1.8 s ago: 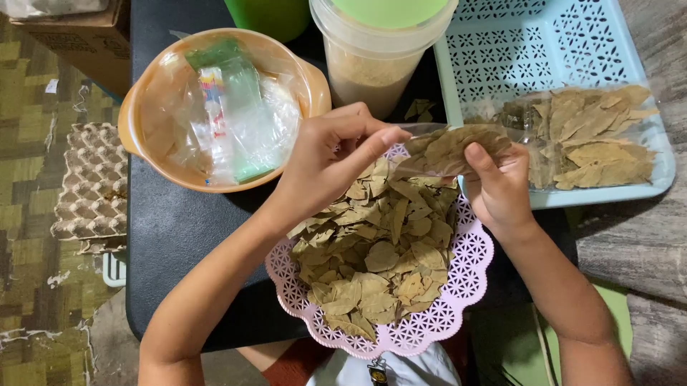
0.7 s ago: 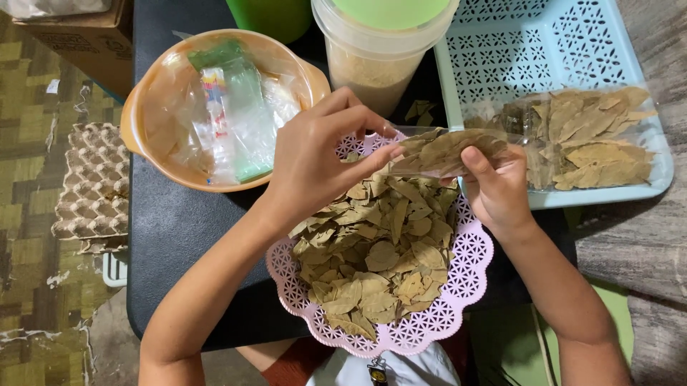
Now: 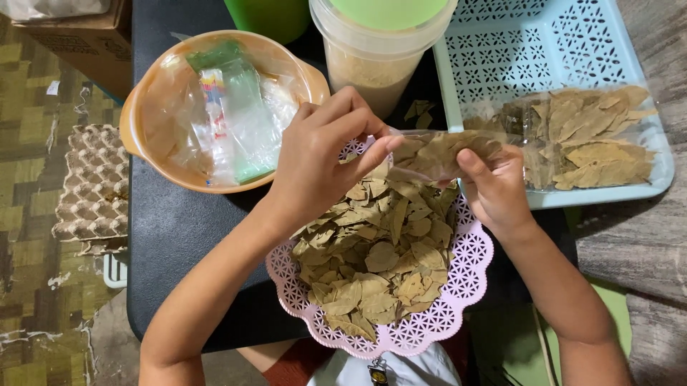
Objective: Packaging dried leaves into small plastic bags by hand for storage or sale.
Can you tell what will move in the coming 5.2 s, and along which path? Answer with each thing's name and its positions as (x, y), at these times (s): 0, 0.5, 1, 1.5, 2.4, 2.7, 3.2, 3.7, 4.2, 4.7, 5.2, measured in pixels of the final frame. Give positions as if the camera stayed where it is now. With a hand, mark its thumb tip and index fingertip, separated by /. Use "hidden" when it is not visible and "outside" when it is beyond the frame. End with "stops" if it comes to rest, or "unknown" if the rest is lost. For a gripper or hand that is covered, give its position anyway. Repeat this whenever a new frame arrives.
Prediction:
clear plastic bag full of dried leaves: (453, 157) (453, 155) (451, 159) (462, 142) (471, 127) (471, 127) (471, 127) (472, 128) (462, 136) (455, 144) (459, 145)
small dried bay leaf: hidden hidden hidden hidden hidden hidden (365, 182) (375, 122) (395, 123) (401, 132) (407, 129)
left hand: (401, 139)/(382, 142) (406, 168)/(403, 158) (411, 157)/(399, 157) (391, 148)/(416, 139) (346, 228)/(360, 210) (360, 227)/(372, 214) (370, 187)/(372, 180) (361, 120)/(355, 121) (383, 124)/(376, 125) (389, 132)/(387, 129) (389, 122)/(381, 132)
right hand: (463, 155)/(451, 145) (466, 152)/(462, 146) (458, 160)/(453, 152) (477, 144)/(470, 133) (494, 125)/(483, 140) (494, 125)/(481, 137) (493, 125)/(482, 136) (493, 135)/(481, 132) (482, 142)/(478, 138) (475, 148)/(467, 136) (476, 145)/(469, 135)

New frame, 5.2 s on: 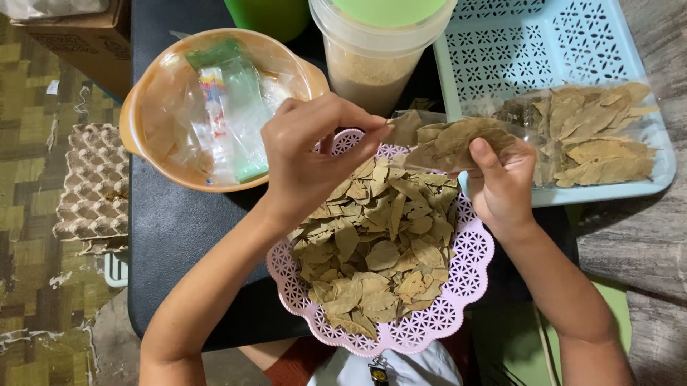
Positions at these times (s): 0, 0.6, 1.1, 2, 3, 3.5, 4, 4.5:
small dried bay leaf: hidden hidden hidden hidden hidden (385, 215) (392, 130) (412, 151)
left hand: (387, 121)/(378, 131) (404, 151)/(403, 166) (403, 160)/(425, 136) (392, 143)/(405, 137) (375, 272)/(375, 247) (403, 222)/(403, 219) (372, 121)/(374, 123) (400, 152)/(390, 149)
right hand: (475, 144)/(468, 133) (475, 141)/(470, 131) (471, 146)/(464, 131) (477, 144)/(474, 132) (492, 133)/(478, 137) (490, 133)/(474, 141) (479, 149)/(471, 137) (472, 155)/(463, 149)

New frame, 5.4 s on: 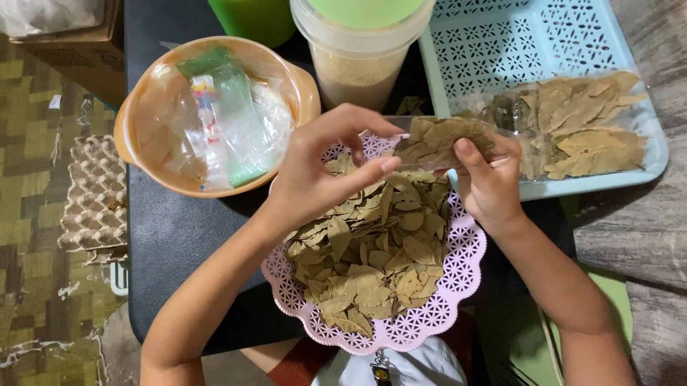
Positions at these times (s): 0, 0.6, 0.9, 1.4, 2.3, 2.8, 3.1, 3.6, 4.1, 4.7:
clear plastic bag full of dried leaves: (449, 144) (445, 131) (504, 96) (497, 146) (490, 153) (489, 153) (476, 122) stops
small clear plastic bag: hidden hidden hidden hidden hidden hidden hidden hidden (245, 111) (233, 88)
left hand: (397, 159)/(399, 138) (416, 144)/(394, 151) (481, 89)/(471, 79) (495, 124)/(489, 124) (486, 157)/(502, 125) (493, 138)/(500, 131) (476, 145)/(479, 140) (260, 124)/(250, 93) (256, 118)/(249, 124) (235, 63)/(227, 70)
right hand: (461, 144)/(454, 134) (479, 158)/(462, 108) (581, 211)/(514, 182) (521, 285)/(458, 250) (487, 237)/(445, 226) (475, 236)/(436, 225) (465, 230)/(437, 214) (462, 186)/(438, 173) (460, 182)/(439, 170) (459, 164)/(438, 161)

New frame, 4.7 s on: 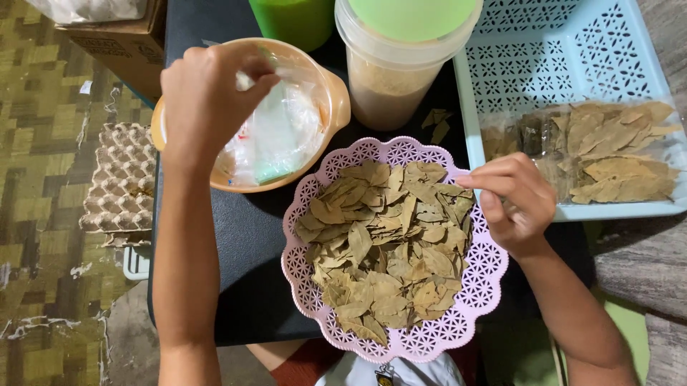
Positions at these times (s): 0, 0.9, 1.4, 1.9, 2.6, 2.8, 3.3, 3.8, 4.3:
small clear plastic bag: (268, 99) (420, 181) (452, 194) (457, 189) (457, 209) (458, 208) (458, 212) (456, 205) (456, 204)
left hand: (273, 75)/(265, 81) (397, 180)/(407, 153) (453, 207)/(461, 197) (460, 194)/(443, 184) (456, 247)/(439, 233) (445, 241)/(455, 220) (455, 234)/(445, 230) (436, 212)/(440, 207) (437, 228)/(441, 215)
right hand: (485, 191)/(463, 185) (457, 180)/(457, 186) (442, 214)/(455, 214) (480, 235)/(449, 157) (458, 191)/(453, 177) (465, 192)/(449, 179) (458, 191)/(432, 178) (424, 217)/(417, 172) (442, 213)/(424, 174)

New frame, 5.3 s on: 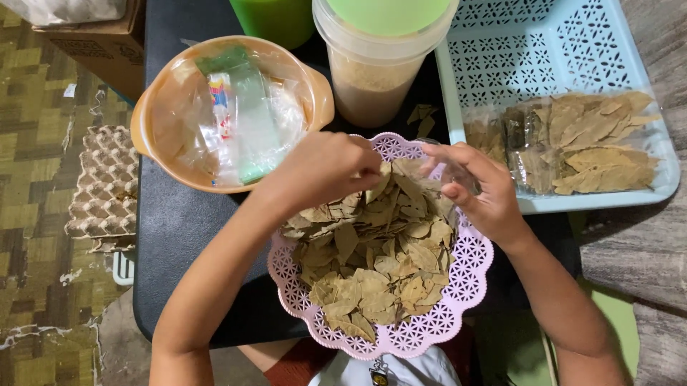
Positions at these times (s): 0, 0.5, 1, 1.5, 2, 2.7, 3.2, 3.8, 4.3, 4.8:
rounded dried bay leaf: (378, 180) (375, 133) (411, 178) (419, 177) stops
long dried bay leaf: hidden hidden hidden hidden hidden hidden hidden hidden (369, 190) (377, 138)
left hand: (377, 185)/(370, 181) (360, 121)/(360, 108) (407, 159)/(397, 155) (379, 166)/(381, 162) (362, 180)/(385, 160) (368, 207)/(388, 183) (384, 236)/(383, 222) (367, 235)/(351, 212) (371, 196)/(367, 189) (350, 141)/(331, 138)
right hand: (444, 189)/(427, 149) (441, 195)/(428, 150) (435, 196)/(430, 152) (424, 193)/(428, 151) (423, 197)/(426, 151) (422, 197)/(428, 154) (423, 195)/(428, 154) (428, 196)/(433, 155) stops

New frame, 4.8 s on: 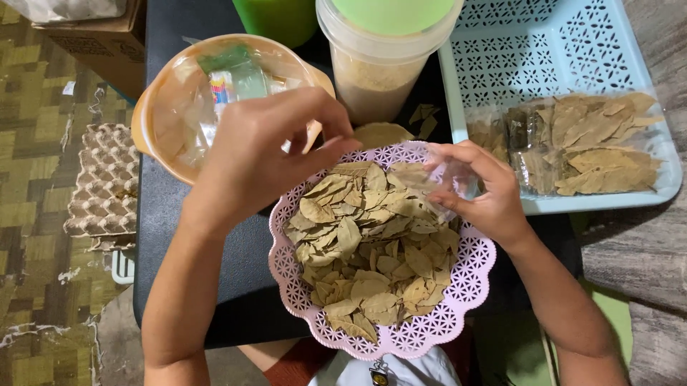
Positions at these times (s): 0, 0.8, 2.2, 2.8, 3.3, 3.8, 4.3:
small clear plastic bag: (435, 182) (437, 186) (428, 188) (428, 177) (424, 171) stops
long dried bay leaf: (382, 135) (415, 183) (428, 196) (434, 193) (439, 191) (448, 192) (446, 192)
left hand: (355, 138)/(336, 135) (398, 188)/(407, 181) (418, 202)/(439, 183) (413, 191)/(421, 178) (367, 164)/(364, 164) (360, 187)/(381, 170) (365, 153)/(372, 152)
right hand: (430, 198)/(435, 152) (420, 204)/(422, 157) (442, 184)/(435, 172) (444, 179)/(440, 170) (445, 173)/(440, 167) (448, 167)/(436, 164) (454, 165)/(440, 160)

